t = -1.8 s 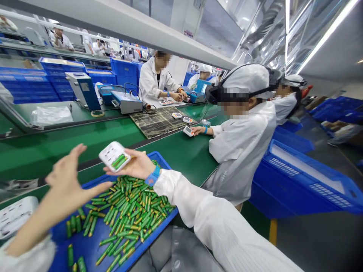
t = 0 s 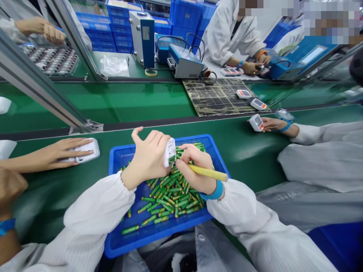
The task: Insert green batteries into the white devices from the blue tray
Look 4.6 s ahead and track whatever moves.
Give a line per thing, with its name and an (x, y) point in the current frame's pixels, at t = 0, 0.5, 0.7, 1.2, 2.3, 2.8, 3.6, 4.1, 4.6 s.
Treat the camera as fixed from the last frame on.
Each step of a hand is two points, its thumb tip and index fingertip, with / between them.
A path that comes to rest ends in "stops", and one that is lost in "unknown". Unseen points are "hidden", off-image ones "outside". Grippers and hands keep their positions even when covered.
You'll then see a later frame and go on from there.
white device with orange-trimmed display: (170, 153) (170, 151) (169, 148) (167, 147) (112, 145) (96, 144) (80, 150) stops
yellow pry tool: (204, 172) (216, 146) (221, 147) (218, 149) (197, 145) (194, 145) (189, 147) stops
left hand: (170, 160)/(172, 144) (171, 161)/(169, 140) (174, 161)/(169, 137) (173, 160)/(166, 135) unknown
right hand: (179, 160)/(189, 169) (193, 147)/(203, 153) (194, 148)/(206, 153) (193, 146)/(205, 152) (186, 142)/(199, 148) (183, 143)/(196, 148) (182, 145)/(194, 149) stops

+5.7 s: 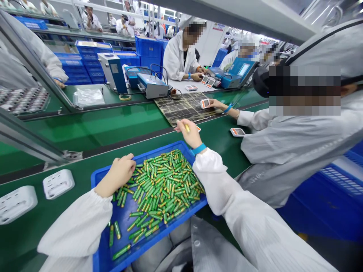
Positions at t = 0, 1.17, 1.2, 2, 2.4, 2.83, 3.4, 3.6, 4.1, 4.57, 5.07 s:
white device with orange-trimmed display: (195, 128) (155, 168) (155, 169) (147, 167) (144, 167) (143, 165) (142, 164) (141, 163) (114, 161) (88, 172) (64, 181)
yellow pry tool: (187, 128) (170, 150) (169, 151) (172, 161) (165, 171) (177, 153) (172, 153) (166, 156) (162, 158) (162, 160) (167, 152)
left hand: (129, 167)/(131, 174) (163, 189)/(154, 155) (163, 187)/(154, 156) (152, 176)/(147, 159) (147, 174)/(143, 161) (152, 174)/(140, 156) (149, 172)/(139, 155) (149, 171)/(140, 156) (119, 165)/(115, 149) (85, 193)/(77, 168) (67, 193)/(61, 171)
right hand: (177, 123)/(177, 129) (151, 153)/(156, 159) (151, 152)/(157, 158) (151, 167)/(161, 166) (158, 169)/(164, 170) (162, 159)/(171, 159) (158, 157)/(168, 157) (155, 156)/(167, 157) (157, 156)/(167, 156) (159, 158)/(170, 158) (157, 152)/(168, 155)

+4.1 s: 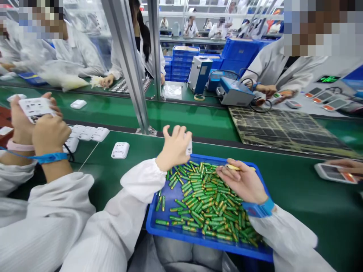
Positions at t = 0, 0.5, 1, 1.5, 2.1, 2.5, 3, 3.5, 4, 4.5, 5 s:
white device with orange-trimmed display: (189, 147) (162, 144) (147, 143) (150, 144) stops
white device with orange-trimmed display: (336, 173) (336, 173) (336, 173) (277, 166) (216, 159) (208, 152) (211, 161) (209, 162) (210, 163) (208, 158) (210, 164)
yellow pry tool: (231, 167) (228, 169) (242, 164) (236, 149) (245, 185) (267, 171) (262, 174) (249, 201) (277, 173) (266, 167) (254, 162)
left hand: (186, 152)/(188, 137) (153, 158)/(152, 138) (144, 151)/(144, 135) (166, 147)/(168, 137) (233, 183)/(216, 148) (221, 169)/(207, 141) (216, 174)/(215, 147) (209, 171)/(211, 152) (211, 174)/(210, 152) (212, 173)/(207, 148) (208, 175)/(210, 156)
right hand: (227, 162)/(238, 168) (225, 165)/(238, 171) (229, 158)/(240, 168) (232, 154)/(234, 151) (210, 181)/(221, 181) (255, 161)/(243, 155) (228, 167)/(235, 170) (223, 179)/(228, 189) (240, 165)/(249, 171) (237, 163)/(247, 168) (240, 158)/(250, 165)

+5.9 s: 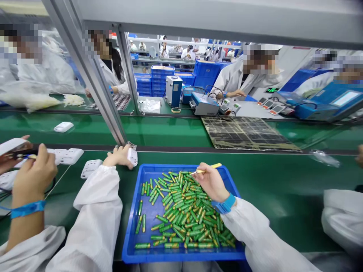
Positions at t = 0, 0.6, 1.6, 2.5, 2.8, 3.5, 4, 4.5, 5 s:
white device with orange-trimmed display: (132, 156) (118, 166) (110, 164) stops
yellow pry tool: (208, 168) (206, 169) (213, 166) (185, 147) (185, 147) (180, 147) stops
left hand: (130, 169)/(130, 150) (124, 170)/(132, 157) (181, 179)/(186, 165) (189, 158)/(185, 151) (176, 148)/(170, 139) (165, 142)/(160, 138) (166, 149)/(161, 144) (175, 146)/(174, 146) (176, 152)/(173, 151)
right hand: (198, 166)/(205, 174) (197, 167)/(203, 173) (205, 161)/(210, 167) (185, 148)/(183, 146) (186, 147)/(184, 145) (181, 148)/(178, 144) (178, 149)/(177, 145) (187, 135)/(182, 141) (179, 139)/(179, 143)

